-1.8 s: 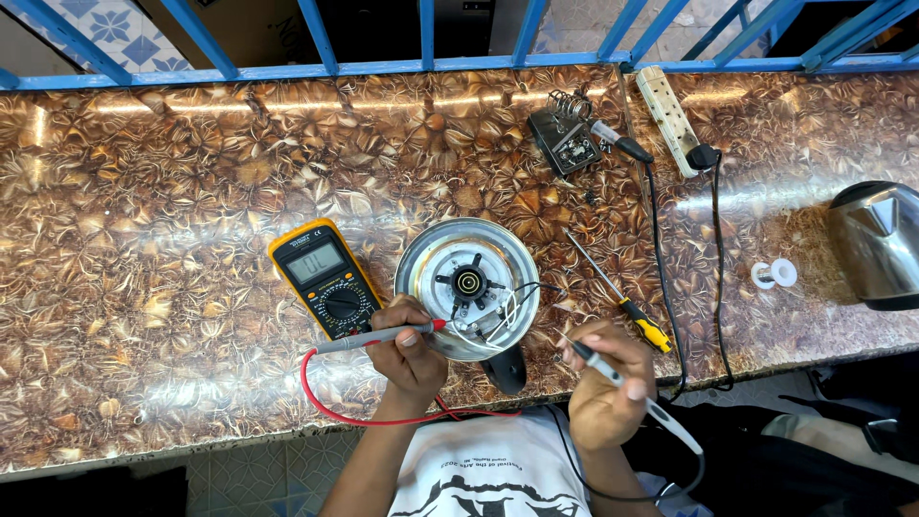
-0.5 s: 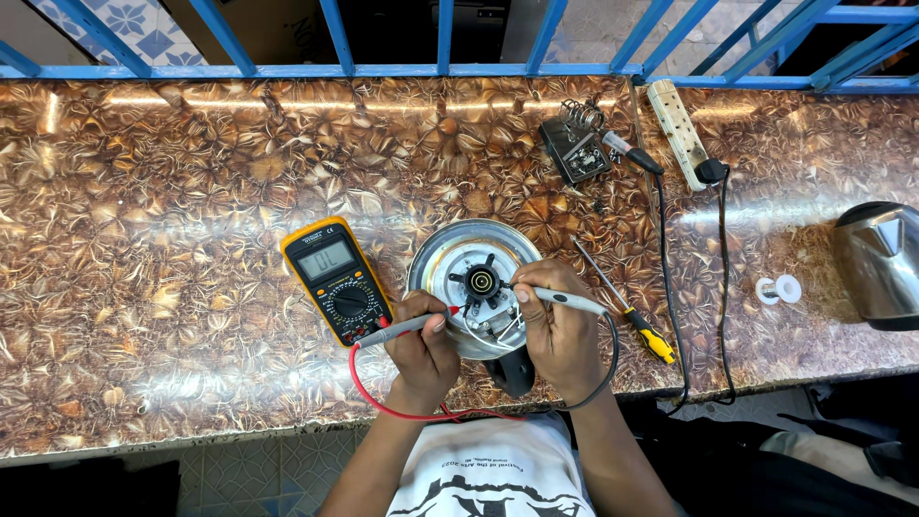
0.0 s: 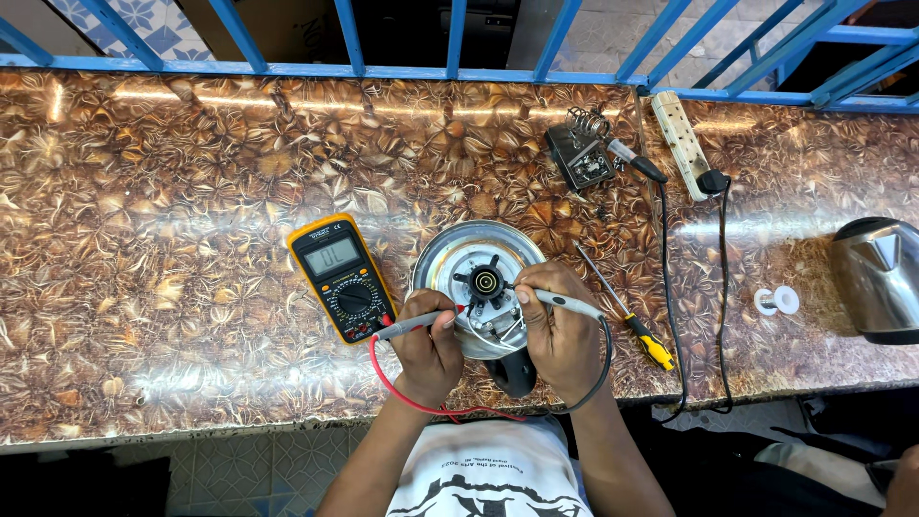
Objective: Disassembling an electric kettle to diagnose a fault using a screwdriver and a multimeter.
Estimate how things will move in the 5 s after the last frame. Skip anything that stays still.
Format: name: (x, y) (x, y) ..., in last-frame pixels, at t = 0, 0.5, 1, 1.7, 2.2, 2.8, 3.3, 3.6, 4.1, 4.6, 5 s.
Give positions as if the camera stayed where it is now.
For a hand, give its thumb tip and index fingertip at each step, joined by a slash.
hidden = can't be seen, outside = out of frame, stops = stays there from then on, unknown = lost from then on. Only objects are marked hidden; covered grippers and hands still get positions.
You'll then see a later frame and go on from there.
grey multimeter probe with black tip and black lead: (556, 299) (554, 298) (567, 303) (599, 357) (606, 362) (600, 363) (583, 372) (571, 369) (560, 361) stops
right hand: (526, 285)/(519, 291) (524, 284)/(518, 288) (539, 288)/(526, 287) (574, 344)/(555, 342) (577, 354)/(564, 347) (564, 353)/(553, 347) (543, 363)/(536, 357) (522, 349)/(523, 343) (517, 343)/(518, 341) stops

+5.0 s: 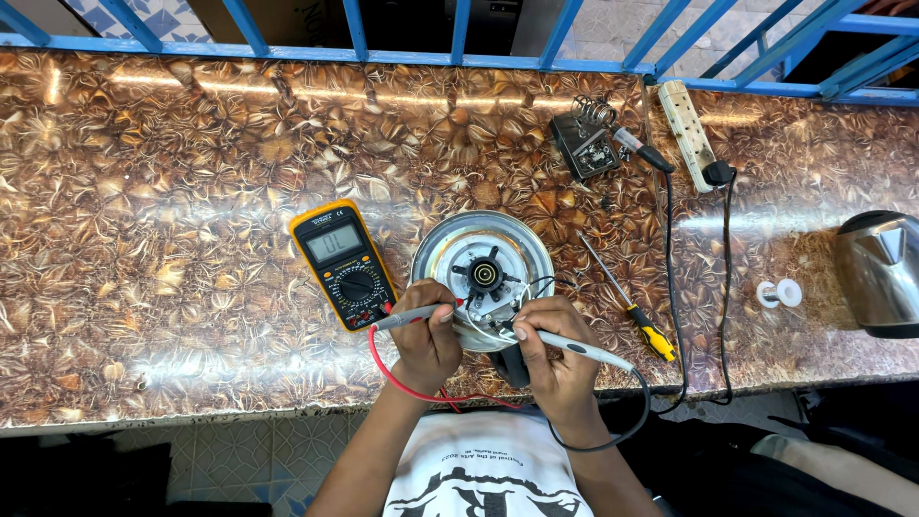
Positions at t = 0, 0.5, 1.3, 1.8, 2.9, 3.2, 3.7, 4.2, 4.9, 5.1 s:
grey multimeter probe with black tip and black lead: (566, 343) (583, 346) (572, 315) (569, 315) (562, 316) (561, 318) (560, 319) (562, 325) (583, 332) (583, 326)
right hand: (524, 325)/(522, 326) (534, 324)/(532, 323) (533, 296)/(523, 294) (531, 293)/(518, 293) (526, 293)/(514, 291) (524, 292)/(513, 292) (524, 296)/(512, 294) (525, 298)/(514, 297) (552, 306)/(539, 302) (552, 302)/(538, 302)

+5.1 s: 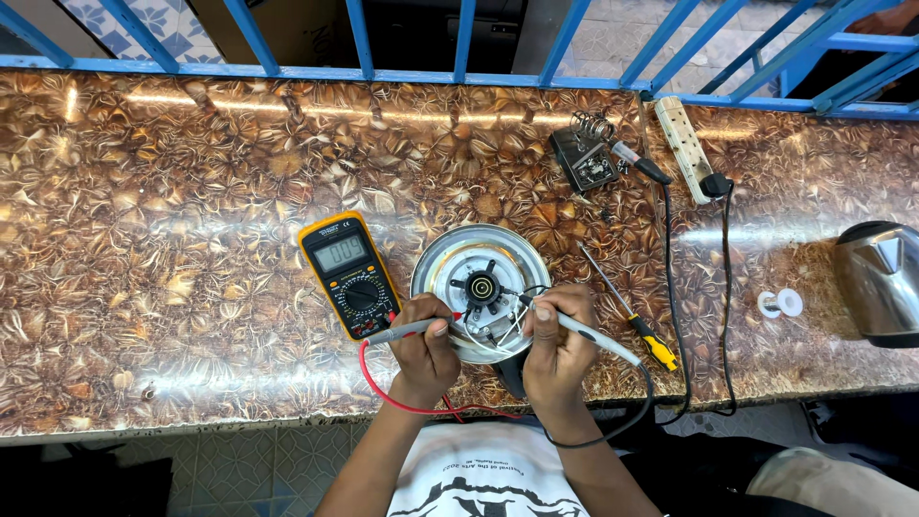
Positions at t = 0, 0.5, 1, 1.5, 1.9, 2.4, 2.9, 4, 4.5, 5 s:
grey multimeter probe with red tip and red lead: (412, 327) (412, 326) (405, 329) (411, 327) (412, 326) (414, 325) (414, 327) (412, 332) (394, 337) (405, 329)
grey multimeter probe with black tip and black lead: (582, 330) (560, 307) (556, 311) stops
left hand: (434, 324)/(450, 316) (433, 322)/(449, 316) (414, 323)/(438, 307) (426, 319)/(448, 305) (433, 317)/(452, 305) (434, 318)/(453, 306) (433, 318)/(452, 304) (432, 321)/(454, 307) (406, 333)/(433, 323) (424, 324)/(443, 319)
right hand: (552, 307)/(538, 307) (532, 286)/(522, 296) (526, 288)/(520, 302) stops

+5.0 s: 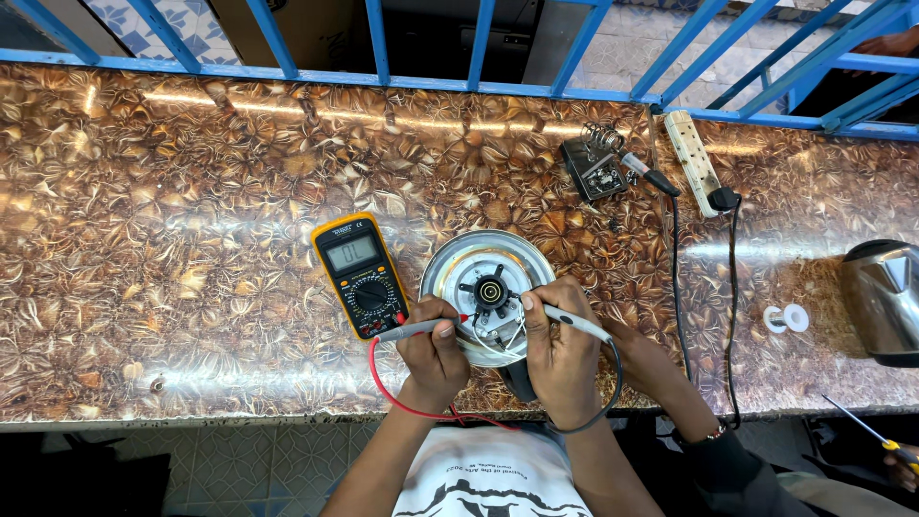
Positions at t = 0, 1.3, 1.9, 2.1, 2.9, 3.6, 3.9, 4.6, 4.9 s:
grey multimeter probe with red tip and red lead: (419, 327) (431, 316) (430, 314) (430, 314) (430, 311) (418, 316) (426, 320) (438, 317) (442, 313)
grey multimeter probe with black tip and black lead: (564, 317) (569, 330) (568, 328) (575, 331) (590, 335) (597, 346) (592, 346) (585, 339) (585, 334)
left hand: (439, 323)/(456, 318) (451, 314)/(459, 313) (451, 312)/(461, 311) (450, 312)/(459, 310) (449, 308)/(459, 308) (436, 317)/(462, 316) (446, 322)/(469, 321) (460, 323)/(476, 324) (464, 319)/(478, 319)
right hand: (534, 292)/(528, 308) (525, 309)/(525, 304) (525, 308)/(524, 303) (533, 310)/(529, 307) (554, 312)/(545, 308) (568, 324)/(549, 331) (565, 324)/(548, 334) (559, 315)/(544, 330) (559, 310)/(545, 329)

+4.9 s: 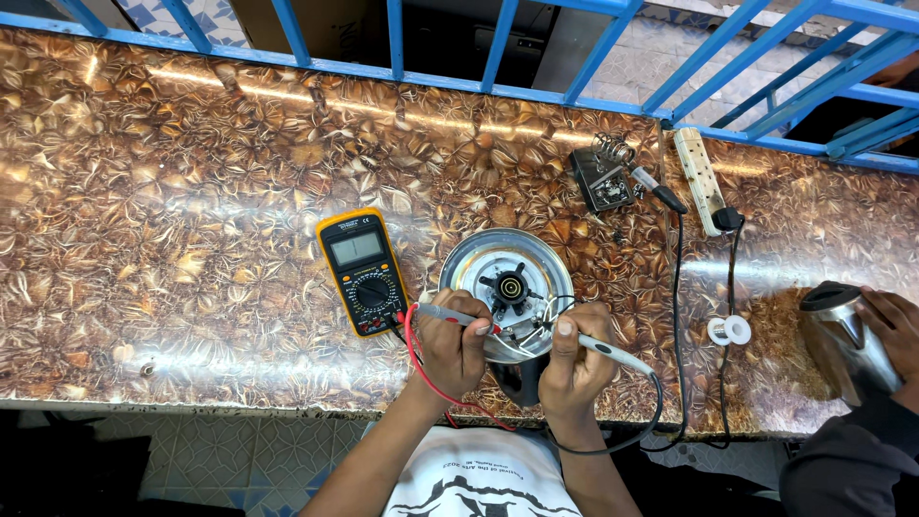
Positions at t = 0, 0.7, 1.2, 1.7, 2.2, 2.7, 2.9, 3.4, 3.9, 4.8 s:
grey multimeter probe with red tip and red lead: (457, 316) (455, 315) (422, 326) (419, 337) (430, 338) (432, 332) (432, 332) (432, 329) stops
grey multimeter probe with black tip and black lead: (599, 346) (598, 345) (601, 359) (595, 362) (583, 359) stops
left hand: (480, 323)/(491, 323) (478, 321)/(483, 320) (432, 331)/(462, 321) (434, 336)/(455, 329) (453, 336)/(465, 326) (453, 331)/(466, 324) (454, 331)/(466, 324) (454, 327)/(467, 323) stops
right hand: (574, 320)/(558, 338) (565, 323)/(558, 329) (571, 333)/(560, 330) (563, 336)/(554, 330) (545, 334)/(540, 323) stops

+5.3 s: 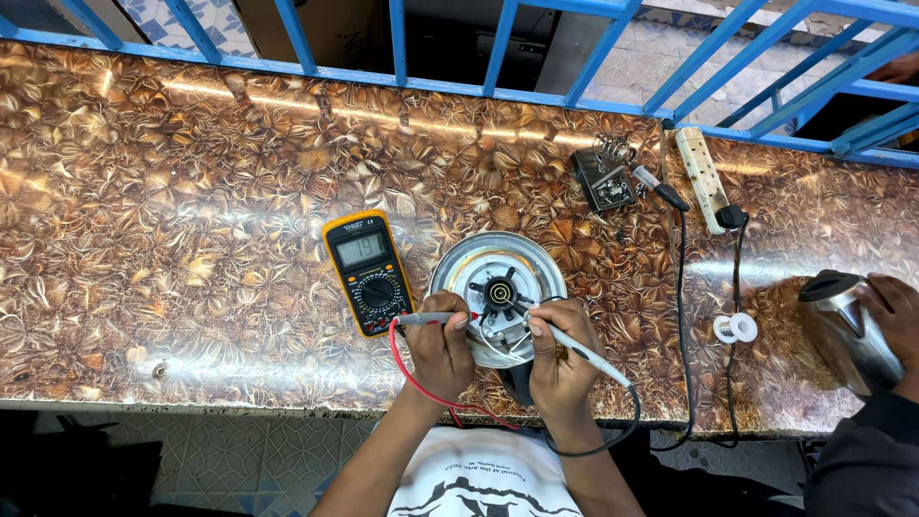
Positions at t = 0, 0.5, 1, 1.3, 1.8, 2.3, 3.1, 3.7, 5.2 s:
grey multimeter probe with red tip and red lead: (435, 317) (435, 316) (412, 336) (414, 336) (422, 339) (429, 333) (426, 330) (423, 338) (469, 281)
grey multimeter probe with black tip and black lead: (577, 348) (576, 350) (585, 362) (581, 359) (577, 359) (578, 356) (602, 373) (607, 338) hidden
steel electric kettle with exposed base wiring: (498, 300) (498, 300) (498, 300) (498, 300) (498, 300) (498, 300) (498, 300) (498, 300) (688, 279)
left hand: (455, 316)/(469, 315) (454, 316)/(469, 315) (434, 335)/(449, 322) (438, 335)/(449, 320) (444, 335)/(455, 321) (453, 329)/(462, 316) (439, 327)/(459, 314) (439, 332)/(453, 315) (490, 267)/(495, 243)
right hand: (542, 318)/(533, 314) (541, 319)/(533, 312) (555, 335)/(548, 324) (551, 335)/(544, 324) (545, 331)/(541, 324) (548, 329)/(542, 322) (575, 344)/(567, 330) (602, 348)/(601, 347) (665, 396)/(669, 389)

